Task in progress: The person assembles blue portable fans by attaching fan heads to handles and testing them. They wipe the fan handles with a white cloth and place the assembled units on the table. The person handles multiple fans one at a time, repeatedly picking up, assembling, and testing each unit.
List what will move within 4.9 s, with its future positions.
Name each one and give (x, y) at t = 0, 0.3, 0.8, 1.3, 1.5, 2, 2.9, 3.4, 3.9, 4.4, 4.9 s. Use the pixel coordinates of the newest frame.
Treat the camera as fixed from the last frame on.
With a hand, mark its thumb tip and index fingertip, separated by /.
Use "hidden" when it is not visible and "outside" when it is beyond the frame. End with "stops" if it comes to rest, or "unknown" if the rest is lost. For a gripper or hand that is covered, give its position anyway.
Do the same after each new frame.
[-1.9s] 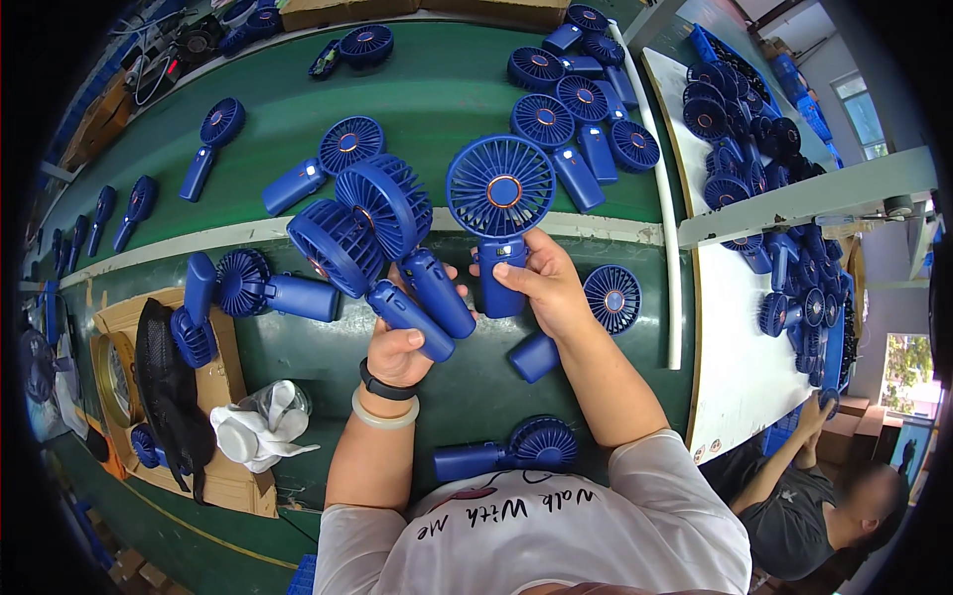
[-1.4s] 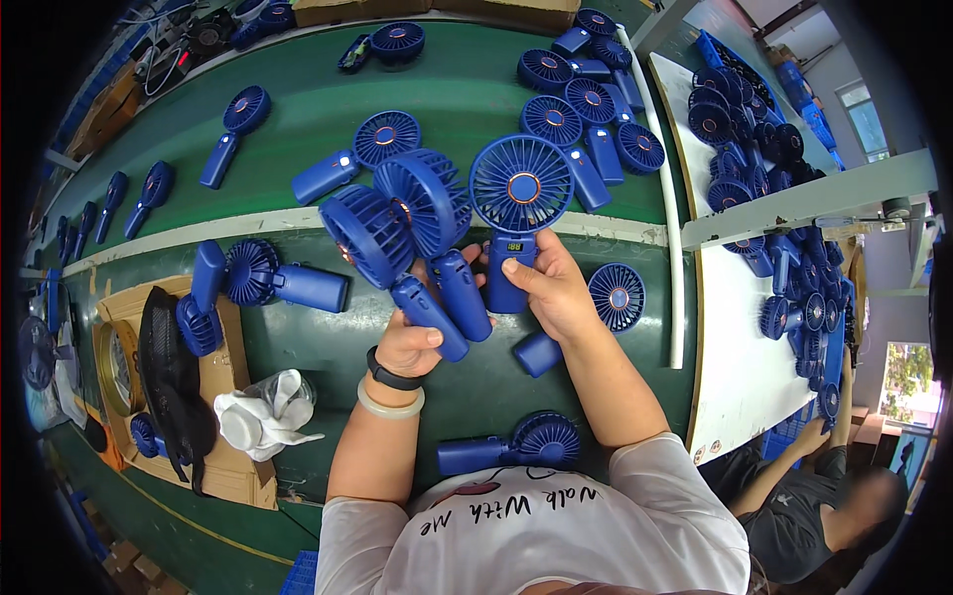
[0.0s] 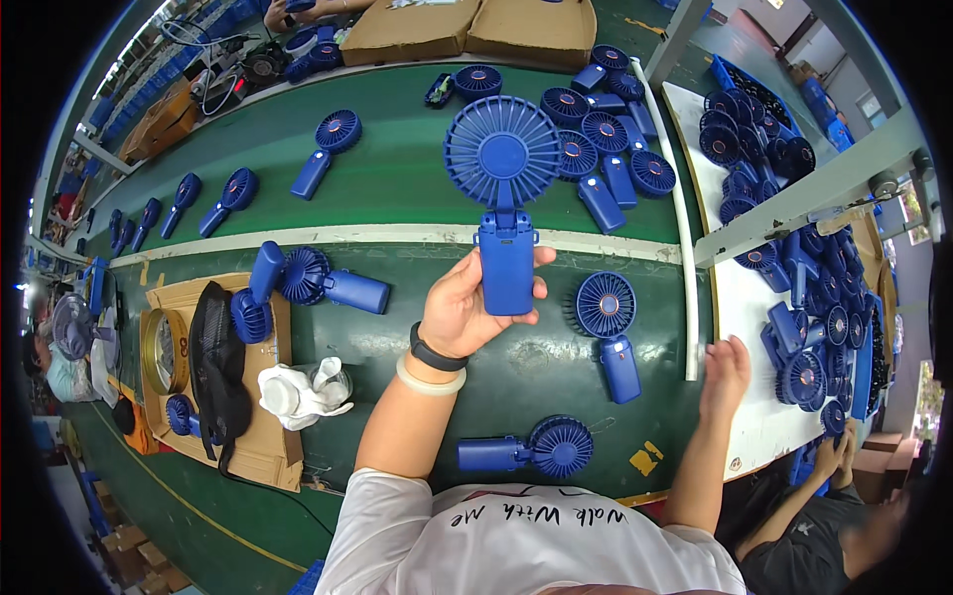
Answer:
blue handheld fan: (610, 330) (589, 335) (536, 386) stops
blue handheld fan: (503, 196) (493, 212) (478, 213) (474, 214) (477, 214) (474, 214) (471, 213) (475, 215) (458, 213) (465, 219) (451, 219)
blue handheld fan: (587, 176) (587, 176) (583, 173) (549, 177) (550, 181) (553, 198) (549, 202) (553, 202) (500, 209) (506, 213) (488, 206)
blue handheld fan: (610, 155) (610, 155) (610, 155) (610, 155) (610, 155) (610, 155) (610, 155) (610, 155) (610, 156) (581, 171) (560, 202)
left hand: (472, 251)/(524, 230) (517, 271)/(514, 228) (502, 253)/(491, 225) (500, 253)/(490, 223) (499, 255)/(493, 224) (501, 257)/(485, 226) (515, 287)/(505, 233) (511, 288)/(504, 229) (473, 294)/(501, 231) (484, 304)/(497, 231) (479, 293)/(482, 225)
right hand: (719, 350)/(729, 334) (608, 352)/(608, 313) (593, 216)/(615, 186) (602, 220)/(545, 215) (599, 215)/(541, 217) (565, 232)/(544, 218) (544, 240)/(543, 214) (544, 238)/(545, 213) (604, 194)/(630, 171) (626, 219)/(581, 204) (556, 237)/(554, 218)

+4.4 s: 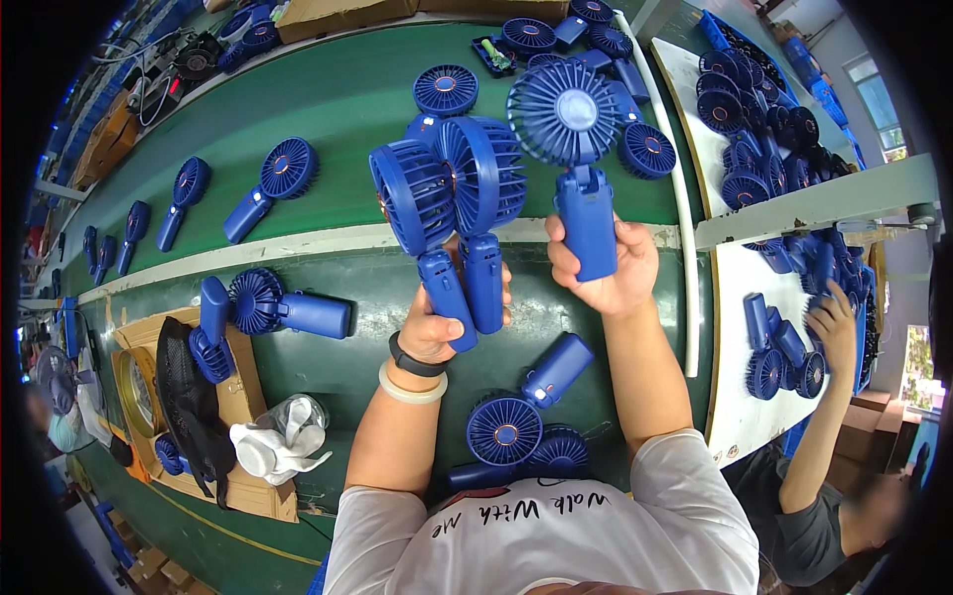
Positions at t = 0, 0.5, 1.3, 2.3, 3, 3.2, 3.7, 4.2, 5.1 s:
blue handheld fan: (426, 238) (406, 234) (423, 238) (599, 247) (790, 337) hidden hidden hidden hidden
blue handheld fan: (479, 217) (455, 207) (474, 210) (650, 268) (798, 353) hidden hidden hidden hidden
blue handheld fan: (575, 161) (548, 195) (554, 195) (732, 333) (817, 383) (824, 322) hidden hidden hidden
blue handheld fan: (274, 184) (274, 184) (274, 184) (274, 184) (443, 124) (572, 186) (694, 421) (474, 233) (453, 222)
left hand: (461, 330)/(470, 233) (453, 315)/(451, 224) (484, 319)/(477, 235) (411, 209)/(374, 179) (407, 149)/(398, 141) (446, 191)/(490, 167) (501, 303)/(531, 246) (483, 253)/(473, 228) (496, 256)/(485, 232)
right hand: (628, 214)/(572, 197) (541, 234)/(537, 207) (540, 234)/(536, 208) (712, 326)/(624, 273) (815, 368)/(791, 334) (830, 300)/(809, 293) (789, 304)/(789, 285) (627, 260)/(625, 238) (572, 120)/(603, 97)

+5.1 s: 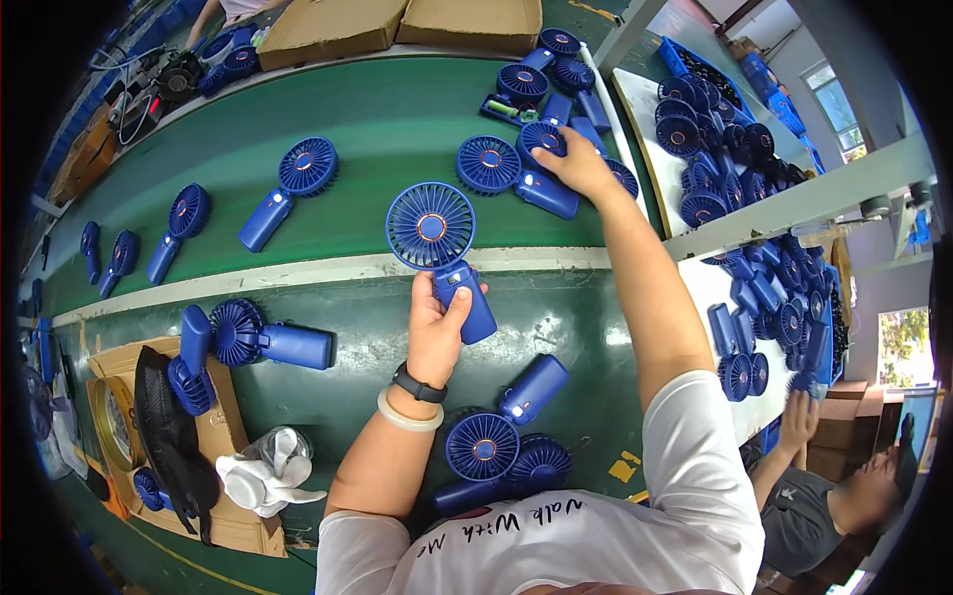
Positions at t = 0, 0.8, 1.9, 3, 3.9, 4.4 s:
blue handheld fan: (441, 254) (444, 261) (407, 262) (424, 257) (459, 253) (441, 251)
blue fan with open battery compartment: (517, 91) (498, 92) outside hidden hidden hidden
blue handheld fan: (292, 189) (292, 189) (292, 189) (501, 197) (529, 209) (537, 217)
left hand: (468, 286)/(456, 264) (474, 306)/(463, 275) (456, 291)/(445, 259) (461, 292)/(450, 258) (394, 302)/(467, 302) (483, 329)/(469, 289)
right hand: (534, 153)/(562, 128) (489, 96)/(514, 56) (400, 6)/outside (559, 225)/(514, 220) (567, 246)/(508, 227) (526, 257)/(518, 237)

